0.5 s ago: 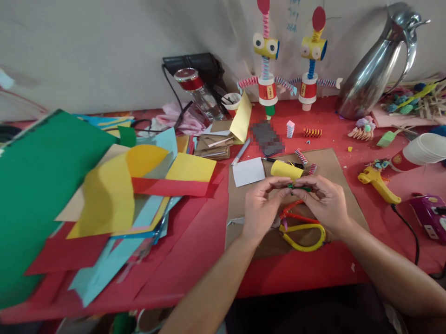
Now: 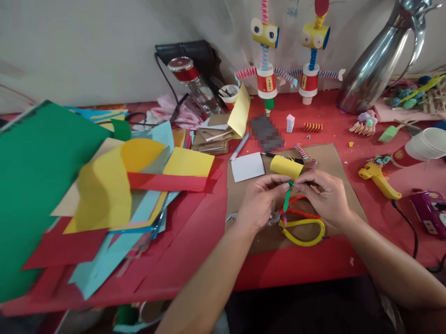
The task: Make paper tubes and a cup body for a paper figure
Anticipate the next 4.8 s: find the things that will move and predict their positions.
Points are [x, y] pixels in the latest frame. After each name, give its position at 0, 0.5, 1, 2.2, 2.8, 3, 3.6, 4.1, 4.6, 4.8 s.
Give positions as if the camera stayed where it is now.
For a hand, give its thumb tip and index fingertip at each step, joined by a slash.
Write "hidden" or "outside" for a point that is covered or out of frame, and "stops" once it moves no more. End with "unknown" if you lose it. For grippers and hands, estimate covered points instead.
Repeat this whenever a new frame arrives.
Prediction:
green folded paper strips: [289, 189] [288, 186] [290, 184] [294, 179] [290, 180] [289, 182] [291, 177] stops
left hand: [296, 186]/[289, 179] [289, 181]/[283, 177] [290, 180]/[285, 175] [288, 184]/[288, 183] [290, 179]/[285, 175] [289, 181]/[286, 175] [289, 182]/[289, 175] [291, 182]/[278, 178] [294, 185]/[289, 178] [288, 184]/[283, 179]
right hand: [298, 183]/[293, 189] [294, 187]/[284, 190] [294, 185]/[286, 186] [288, 189]/[292, 189] [300, 179]/[295, 175] [297, 179]/[287, 183] [294, 180]/[292, 183] [292, 183]/[295, 178] [294, 180]/[295, 184] [295, 180]/[295, 184]

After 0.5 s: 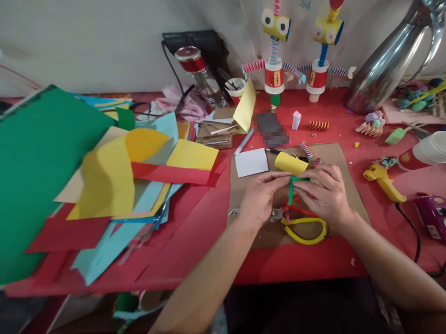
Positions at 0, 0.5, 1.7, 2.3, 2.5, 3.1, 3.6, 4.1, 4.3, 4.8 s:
green folded paper strips: [292, 184] [294, 181] [299, 177] [295, 178] [294, 179] [296, 175] [297, 174] [300, 174] [298, 176] [304, 178]
left hand: [294, 178]/[288, 175] [296, 178]/[290, 172] [292, 181]/[293, 180] [295, 177]/[290, 172] [294, 178]/[291, 172] [294, 180]/[294, 173] [295, 180]/[283, 175] [299, 183]/[294, 175] [293, 182]/[288, 176] [299, 177]/[277, 172]
right hand: [298, 185]/[288, 187] [299, 183]/[290, 184] [293, 186]/[297, 187] [305, 177]/[301, 173] [302, 178]/[291, 181] [299, 178]/[297, 181] [297, 181]/[300, 176] [300, 177]/[300, 182] [301, 178]/[300, 182] [303, 176]/[302, 178]

